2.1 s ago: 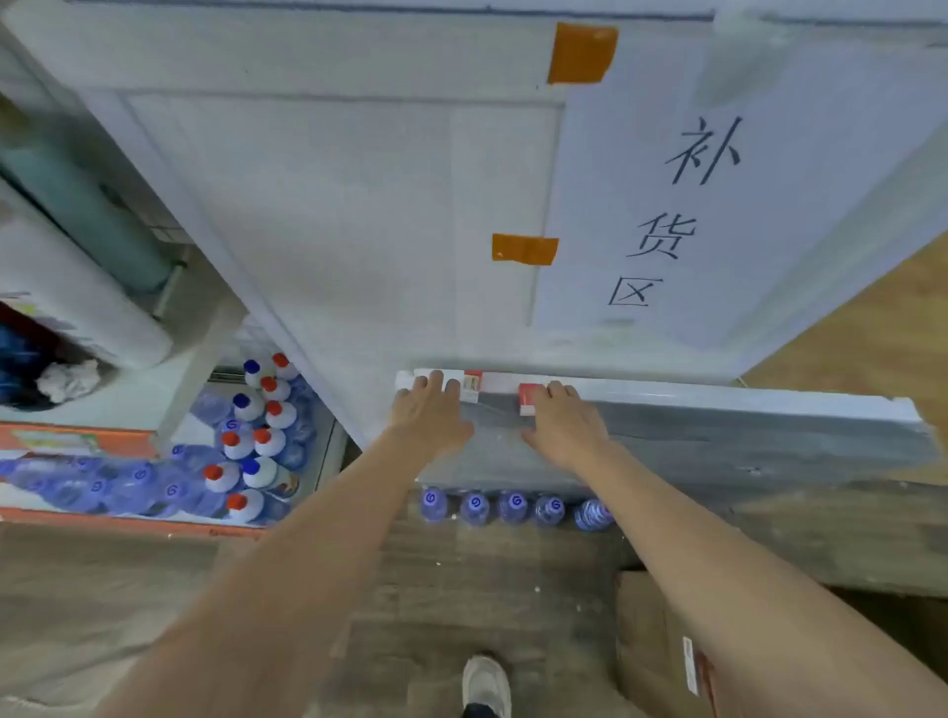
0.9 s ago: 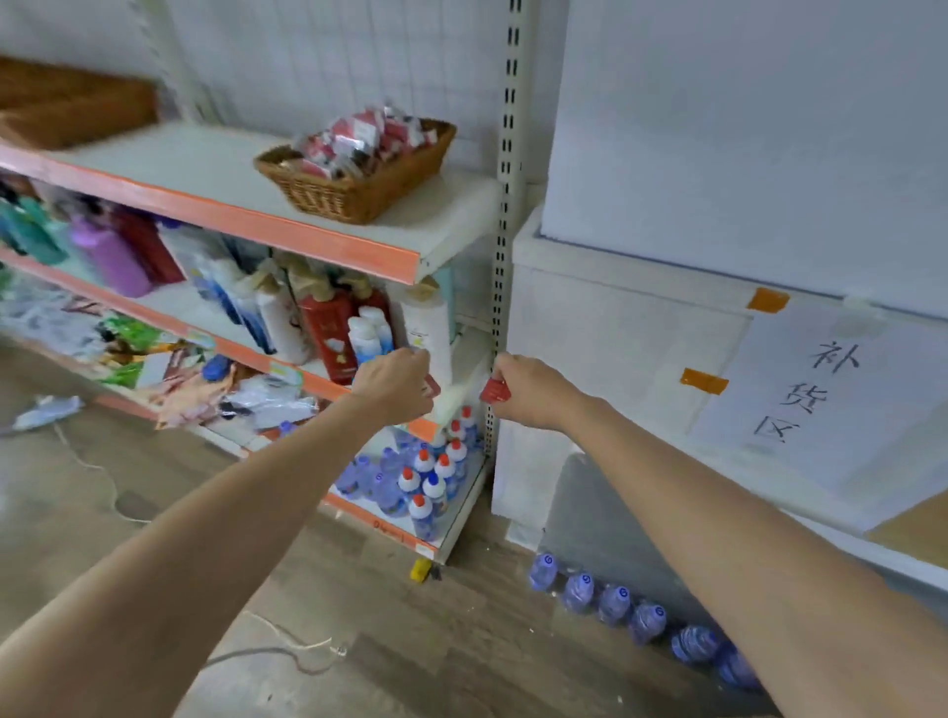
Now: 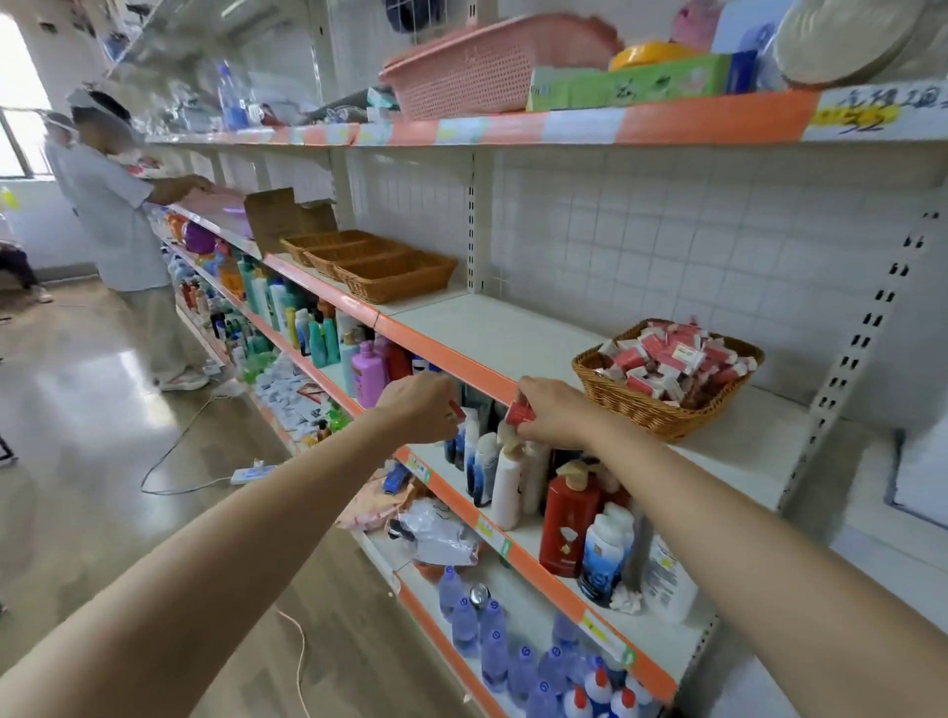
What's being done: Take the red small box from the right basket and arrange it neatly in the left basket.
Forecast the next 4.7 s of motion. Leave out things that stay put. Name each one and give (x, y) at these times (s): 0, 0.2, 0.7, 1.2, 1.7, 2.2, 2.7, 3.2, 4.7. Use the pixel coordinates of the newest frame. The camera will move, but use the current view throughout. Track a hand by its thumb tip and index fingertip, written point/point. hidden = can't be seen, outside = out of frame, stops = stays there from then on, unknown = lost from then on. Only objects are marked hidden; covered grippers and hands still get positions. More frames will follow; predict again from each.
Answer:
small red and white box: (455, 410) (449, 363) (451, 310) (400, 279) (393, 260) (354, 243) (369, 247) (403, 259) (406, 265)
small red and white box: (520, 413) (511, 369) (494, 321) (437, 298) (424, 272) (377, 259) (396, 258) (417, 269) (419, 274)
left hand: (452, 416)/(445, 404) (447, 370)/(440, 358) (451, 317)/(443, 306) (403, 285)/(401, 275) (397, 267)/(399, 257) (362, 251)/(367, 242) (375, 256)/(384, 246) (410, 268)/(419, 263) (414, 276)/(421, 272)
right hand: (517, 427)/(519, 405) (507, 381)/(510, 364) (493, 328)/(495, 318) (434, 303)/(439, 296) (420, 277)/(425, 271) (373, 263)/(379, 256) (393, 263)/(397, 255) (414, 268)/(420, 267) (415, 267)/(427, 267)

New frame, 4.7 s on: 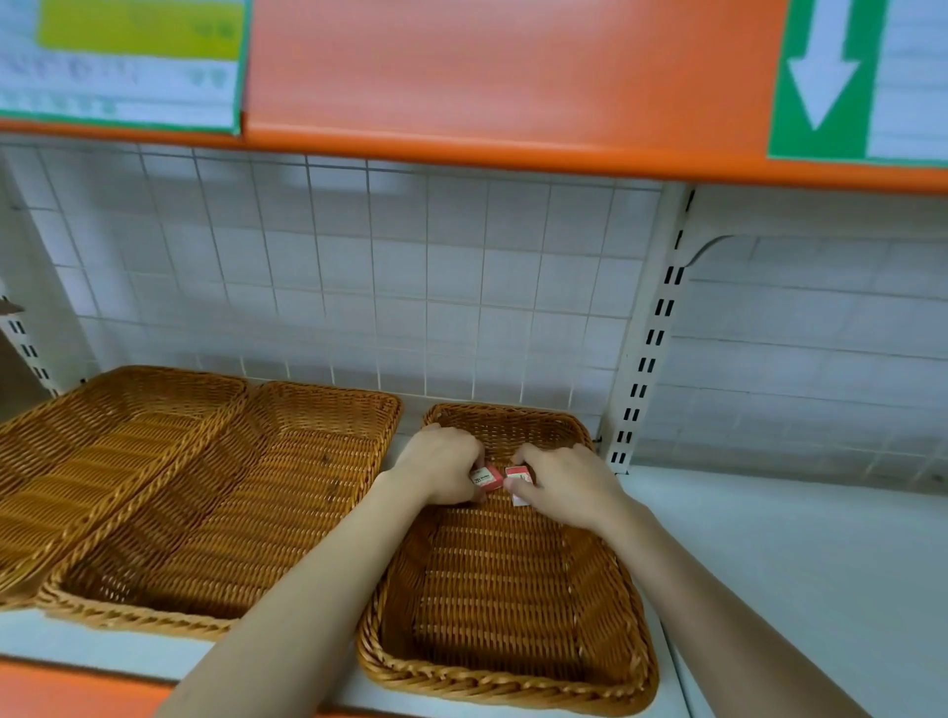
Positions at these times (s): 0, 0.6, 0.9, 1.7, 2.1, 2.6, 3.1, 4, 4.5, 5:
small red and white box: (487, 478) (488, 454) (491, 462) (492, 470) (498, 473) (507, 480) stops
small red and white box: (518, 483) (523, 463) (516, 462) (516, 472) (517, 474) (527, 474) stops
left hand: (489, 487)/(481, 462) (481, 453)/(480, 439) (483, 456)/(483, 442) (490, 470)/(480, 455) (498, 456)/(492, 425) (557, 483)/(532, 420) (789, 538)/(719, 465) outside outside outside
right hand: (504, 472)/(506, 451) (521, 465)/(527, 438) (522, 461)/(520, 440) (516, 479)/(517, 448) (515, 485)/(513, 434) (549, 496)/(577, 426) (799, 548)/(796, 480) outside outside outside

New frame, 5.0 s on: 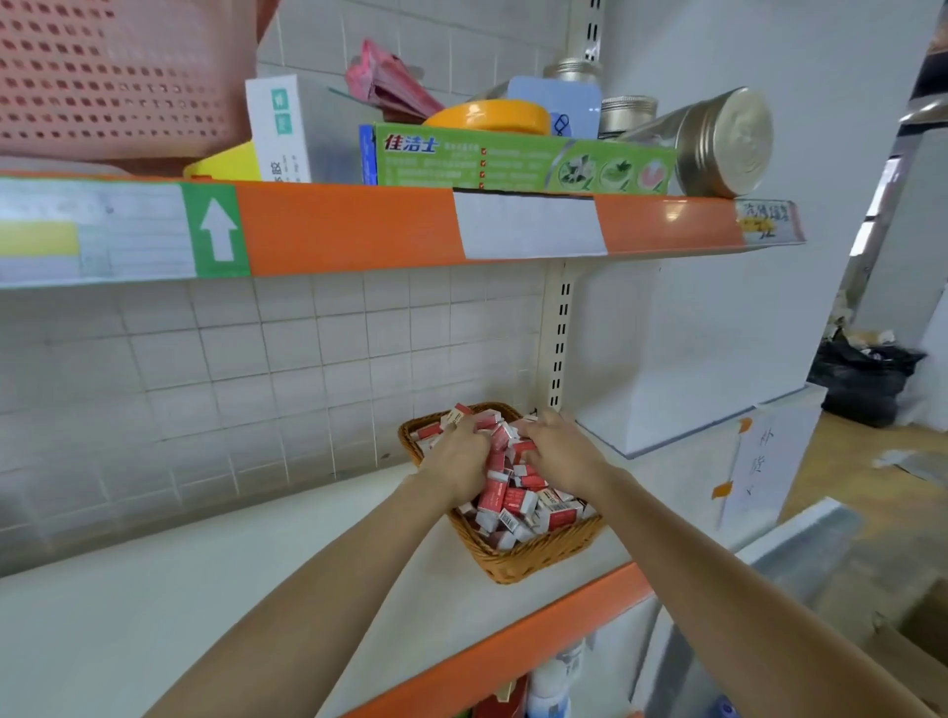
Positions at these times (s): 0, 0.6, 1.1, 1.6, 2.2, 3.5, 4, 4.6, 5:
small red and white box: hidden (441, 479) (192, 582) outside outside outside outside outside outside
small red and white box: hidden (461, 451) (258, 533) outside outside outside outside outside outside
left hand: (480, 458)/(487, 442) (430, 478)/(430, 454) (219, 560)/(200, 552) outside outside outside outside outside outside
right hand: (526, 448)/(515, 422) (473, 454)/(466, 427) (261, 524)/(286, 523) outside/(7, 613) outside outside outside outside outside

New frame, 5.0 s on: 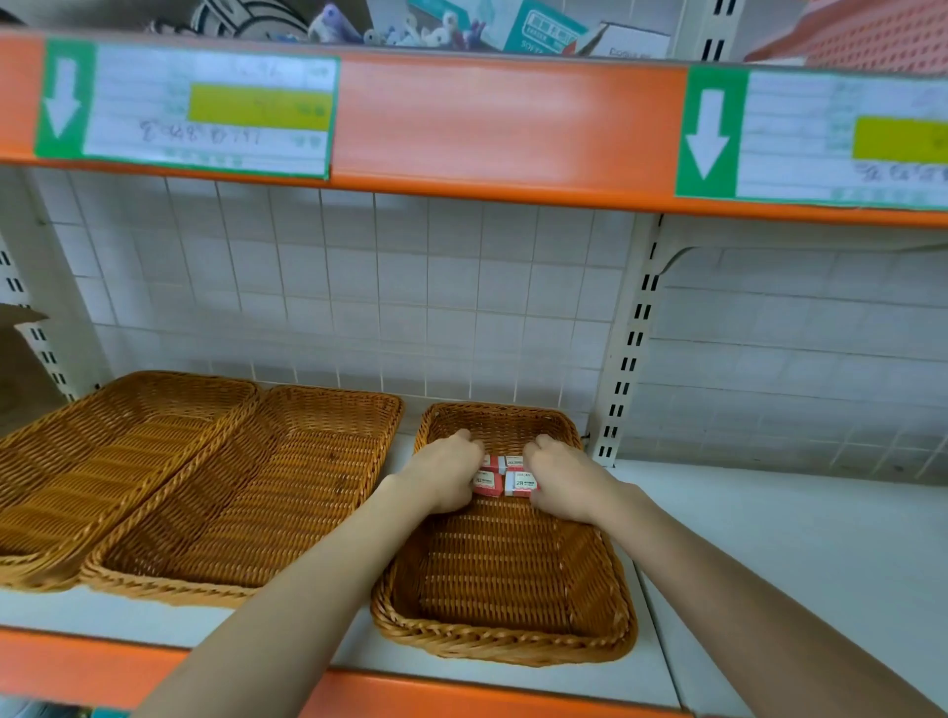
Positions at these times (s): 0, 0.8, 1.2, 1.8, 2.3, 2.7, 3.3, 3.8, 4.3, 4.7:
left hand: (479, 475)/(483, 450) (474, 468)/(480, 452) (474, 470)/(480, 454) (533, 479)/(519, 429) (657, 506)/(619, 444) (755, 528)/(713, 462) outside outside outside outside
right hand: (527, 486)/(522, 453) (529, 472)/(514, 443) (522, 478)/(513, 450) (525, 497)/(539, 439) (668, 515)/(660, 454) (778, 537)/(769, 478) outside outside outside outside

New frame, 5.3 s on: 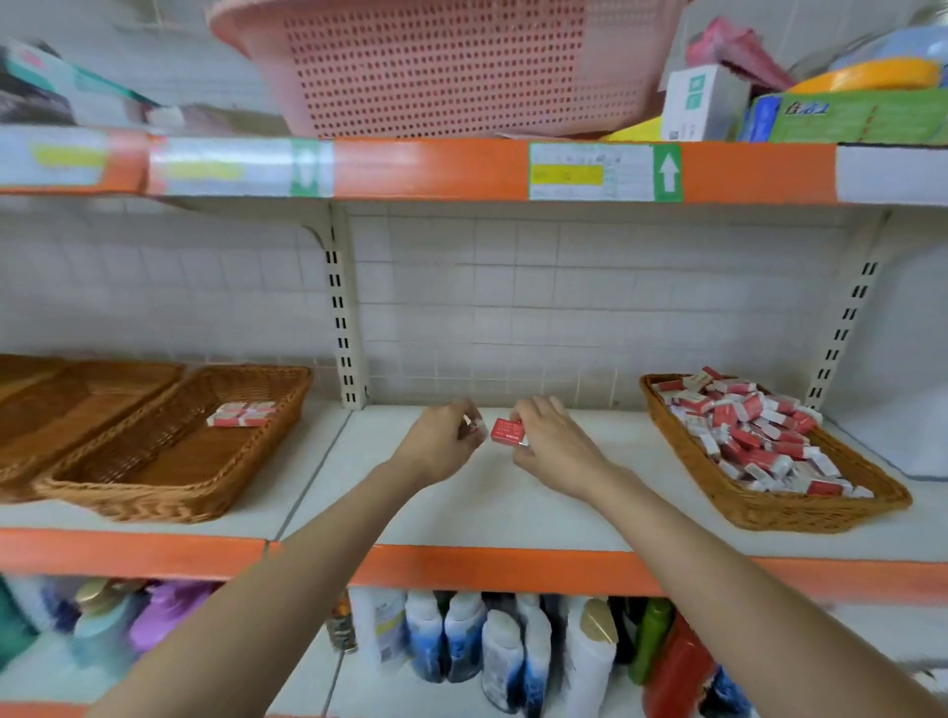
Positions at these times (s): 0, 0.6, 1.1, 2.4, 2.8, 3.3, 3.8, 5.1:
small red and white box: (474, 425) (268, 403) (220, 413) (225, 437) (223, 444) (212, 446) (217, 447) (226, 431)
small red and white box: (508, 432) (309, 417) (265, 406) (255, 439) (256, 447) (254, 450) (259, 448) (251, 432)
left hand: (482, 425)/(476, 424) (259, 402)/(265, 395) (211, 411)/(213, 400) (208, 419)/(227, 414) (205, 423)/(223, 423) (190, 436)/(222, 431) (201, 445)/(212, 429) (216, 415)/(227, 400)
right hand: (517, 439)/(513, 416) (303, 421)/(306, 403) (258, 407)/(259, 388) (242, 415)/(241, 418) (245, 423)/(241, 423) (233, 439)/(226, 434) (241, 440)/(251, 435) (233, 419)/(245, 404)

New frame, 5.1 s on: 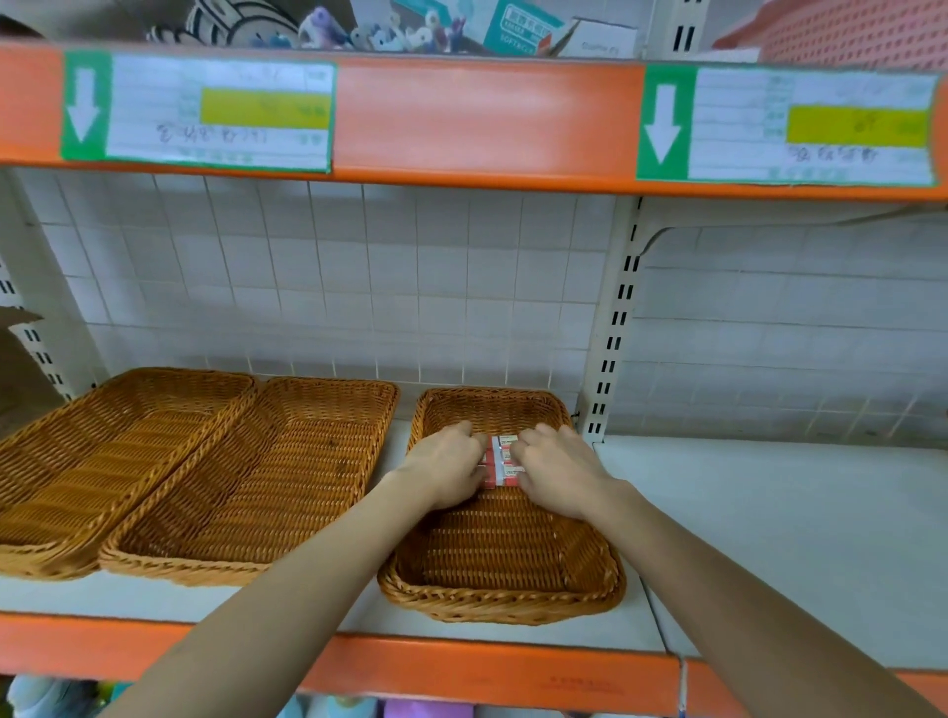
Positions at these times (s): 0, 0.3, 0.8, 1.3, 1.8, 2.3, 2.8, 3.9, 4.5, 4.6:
small red and white box: hidden hidden hidden hidden hidden hidden hidden (904, 505) (607, 467) (575, 469)
small red and white box: hidden hidden hidden hidden hidden hidden hidden (941, 503) (652, 471) (627, 467)
left hand: (492, 460)/(486, 436) (502, 466)/(494, 431) (656, 480)/(613, 421) (784, 497)/(742, 437) outside outside outside (921, 520)/(888, 498) (611, 474)/(601, 453) (580, 480)/(566, 453)
right hand: (513, 466)/(508, 442) (523, 465)/(525, 423) (673, 503)/(660, 445) (805, 504)/(796, 449) outside outside outside outside/(921, 482) (663, 479)/(643, 459) (634, 474)/(616, 455)

